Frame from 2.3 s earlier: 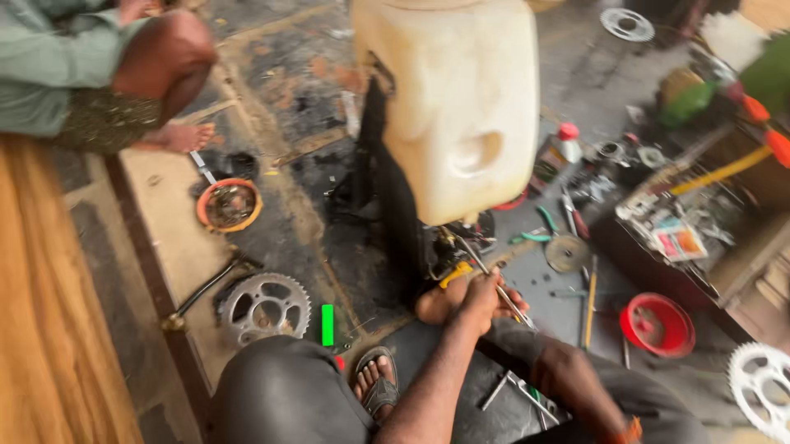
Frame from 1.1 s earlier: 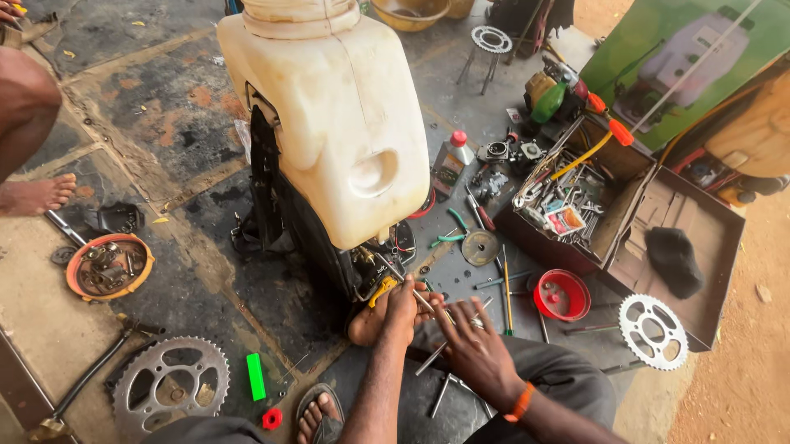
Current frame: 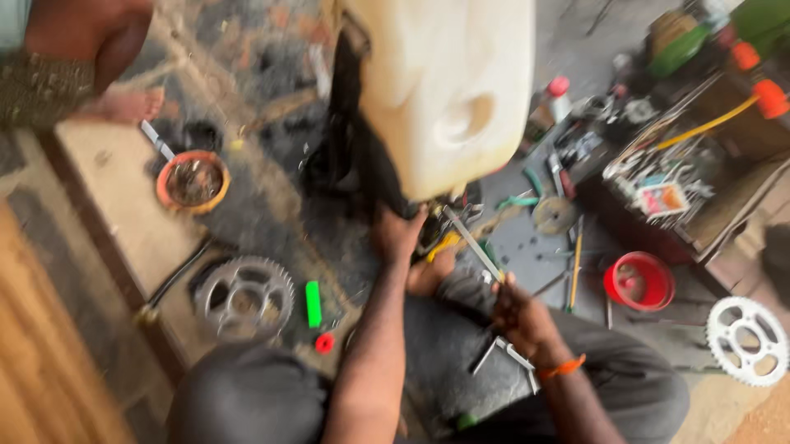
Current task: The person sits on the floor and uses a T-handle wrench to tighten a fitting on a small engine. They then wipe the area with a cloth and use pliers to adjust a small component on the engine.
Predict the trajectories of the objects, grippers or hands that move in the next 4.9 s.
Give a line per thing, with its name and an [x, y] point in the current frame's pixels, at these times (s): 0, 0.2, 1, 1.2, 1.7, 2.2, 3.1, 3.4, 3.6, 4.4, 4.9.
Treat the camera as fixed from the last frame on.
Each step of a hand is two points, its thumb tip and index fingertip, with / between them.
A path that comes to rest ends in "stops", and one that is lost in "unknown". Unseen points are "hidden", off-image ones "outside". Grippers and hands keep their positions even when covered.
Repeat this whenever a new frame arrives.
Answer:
backpack sprayer with white tank and engine: [430, 99] [422, 110] [421, 125] [421, 125] [421, 125] [418, 89] [430, 109] [439, 107] stops
metal T-handle wrench: [484, 259] [482, 258] [476, 260] [476, 258] [478, 256] [474, 252] [487, 255] [464, 266] stops
left hand: [425, 216]/[389, 210] [422, 220]/[402, 231] [468, 237]/[476, 235] [467, 235]/[476, 232] [441, 226]/[432, 232] [422, 208]/[389, 203] [419, 221]/[401, 225] [440, 229]/[448, 234] stops
right hand: [513, 283]/[497, 299] [498, 285]/[493, 294] [490, 298]/[500, 296] [491, 296]/[501, 294] [495, 289]/[501, 279] [481, 290]/[494, 287] [508, 299]/[507, 286] [483, 307]/[489, 302] [473, 303]/[478, 296] [479, 309]/[481, 289] [471, 311]/[477, 292]

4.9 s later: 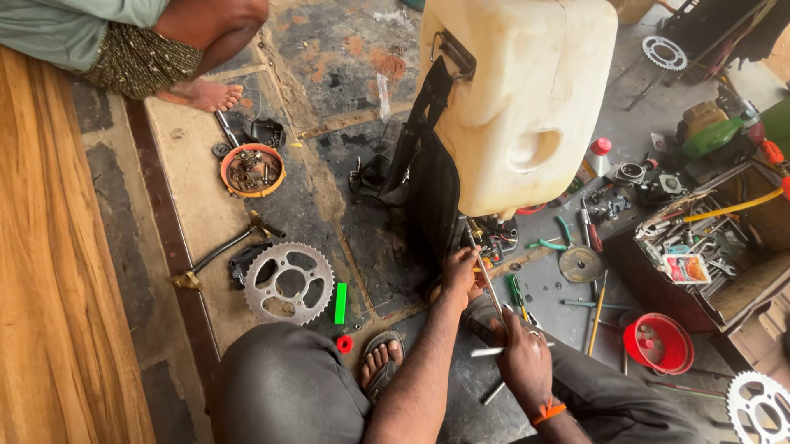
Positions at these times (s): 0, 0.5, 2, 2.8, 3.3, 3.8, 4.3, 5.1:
backpack sprayer with white tank and engine: [500, 127] [500, 127] [500, 127] [487, 122] [493, 126] [493, 143] [478, 133] [478, 133]
metal T-handle wrench: [490, 286] [483, 282] [519, 261] [600, 244] outside outside outside outside
white cloth: hidden hidden hidden hidden hidden hidden [597, 396] [723, 372]
left hand: [476, 250]/[482, 251] [476, 251]/[480, 250] [468, 233]/[440, 241] [460, 219]/[431, 209] [462, 226]/[429, 216] [428, 226]/[403, 215] [368, 243]/[346, 243] [745, 333]/[742, 327]
right hand: [496, 329]/[505, 312] [503, 343]/[504, 310] [484, 332]/[503, 302] [476, 331]/[489, 304] [741, 376]/[714, 366] [672, 383]/[659, 381] [598, 404]/[612, 395] [743, 349]/[770, 328]

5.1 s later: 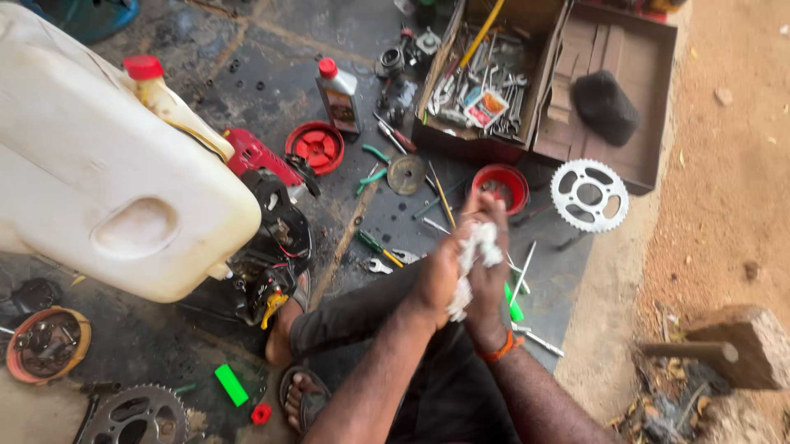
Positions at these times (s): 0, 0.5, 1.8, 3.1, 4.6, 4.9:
white cloth: [475, 261] [445, 259] [446, 229] [409, 247] [513, 269] hidden
left hand: [467, 216]/[488, 193] [419, 211]/[427, 178] [392, 242]/[409, 189] [392, 233]/[391, 204] [210, 324]/[202, 311] [212, 292]/[203, 281]
right hand: [478, 229]/[486, 195] [443, 266]/[443, 245] [437, 264]/[443, 234] [408, 283]/[413, 249] [429, 262]/[438, 248] [468, 224]/[470, 215]

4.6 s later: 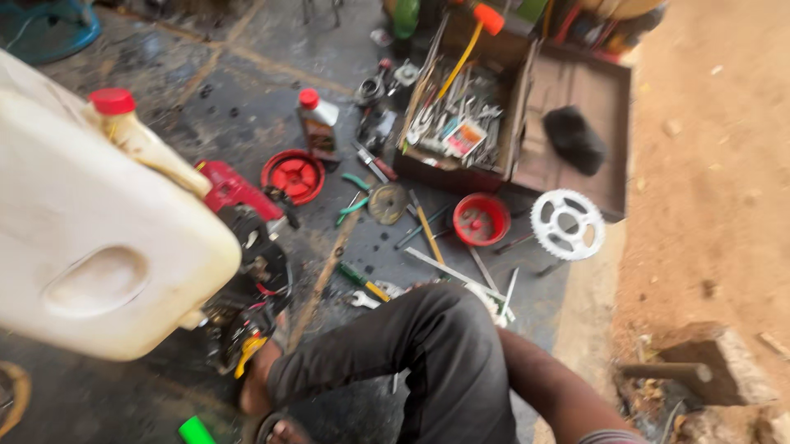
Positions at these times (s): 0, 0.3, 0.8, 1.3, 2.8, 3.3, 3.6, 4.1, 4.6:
backpack sprayer with white tank and engine: [111, 247] [111, 247] [116, 247] [127, 250] stops
pink-handled pliers: hidden [415, 288] [377, 294] [280, 361] [255, 357] [266, 341] [258, 345] [258, 354] [273, 334]
left hand: [168, 392]/[156, 376] [174, 355]/[161, 342] [158, 344]/[172, 339] [256, 337]/[273, 334] [232, 337]/[268, 332] [268, 310]/[285, 321] [251, 321]/[286, 318] [225, 337]/[269, 322] [283, 301]/[291, 313]
right hand: [404, 300]/[412, 285] [440, 260]/[441, 251] [381, 287]/[367, 292] [274, 381]/[269, 376] [256, 357]/[256, 379] [273, 385]/[286, 351] [260, 392]/[260, 347] [268, 366]/[273, 379] [281, 369]/[290, 336]

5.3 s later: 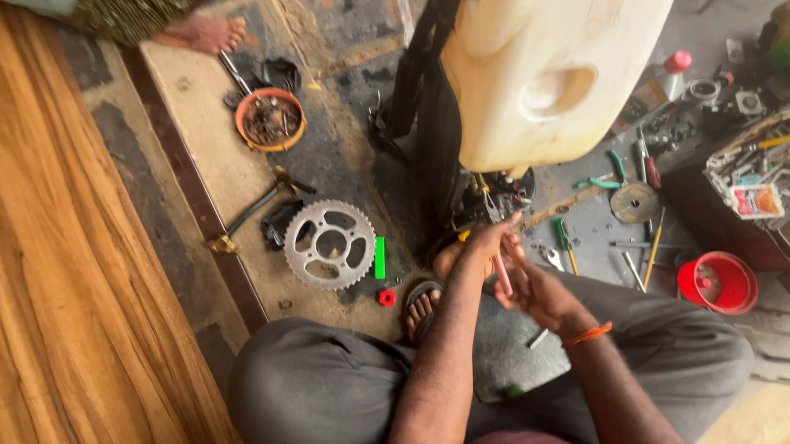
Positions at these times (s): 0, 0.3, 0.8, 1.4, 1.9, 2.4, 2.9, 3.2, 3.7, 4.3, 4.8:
left hand: [522, 215]/[516, 227] [523, 216]/[514, 224] [517, 213]/[518, 225] [518, 218]/[513, 233] [522, 209]/[516, 216] [504, 211]/[518, 229] [527, 213]/[513, 220] [502, 211]/[514, 222] [521, 209]/[505, 216] [508, 213]/[522, 227] [506, 217]/[508, 228]
right hand: [521, 254]/[501, 262] [499, 270]/[510, 249] [521, 254]/[504, 242] [508, 257]/[496, 262] [508, 275]/[529, 243] [512, 253]/[493, 271] [505, 263]/[524, 248] [511, 251]/[492, 267] [504, 268]/[525, 247] [514, 245]/[493, 262] [504, 264]/[516, 244]

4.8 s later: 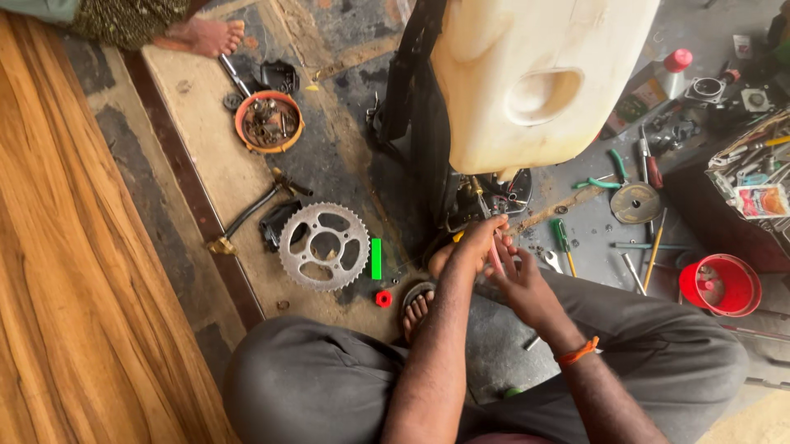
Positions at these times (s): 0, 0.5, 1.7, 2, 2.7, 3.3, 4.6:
left hand: [503, 220]/[505, 231] [501, 214]/[509, 229] [511, 233]/[508, 249] [497, 226]/[504, 237] [491, 227]/[518, 227] [492, 228]/[525, 223] [500, 223]/[501, 230]
right hand: [497, 268]/[510, 248] [491, 261]/[496, 257] [510, 257]/[490, 275] [504, 263]/[481, 269] [486, 282]/[497, 248] [480, 283]/[484, 241] [472, 282]/[510, 254]

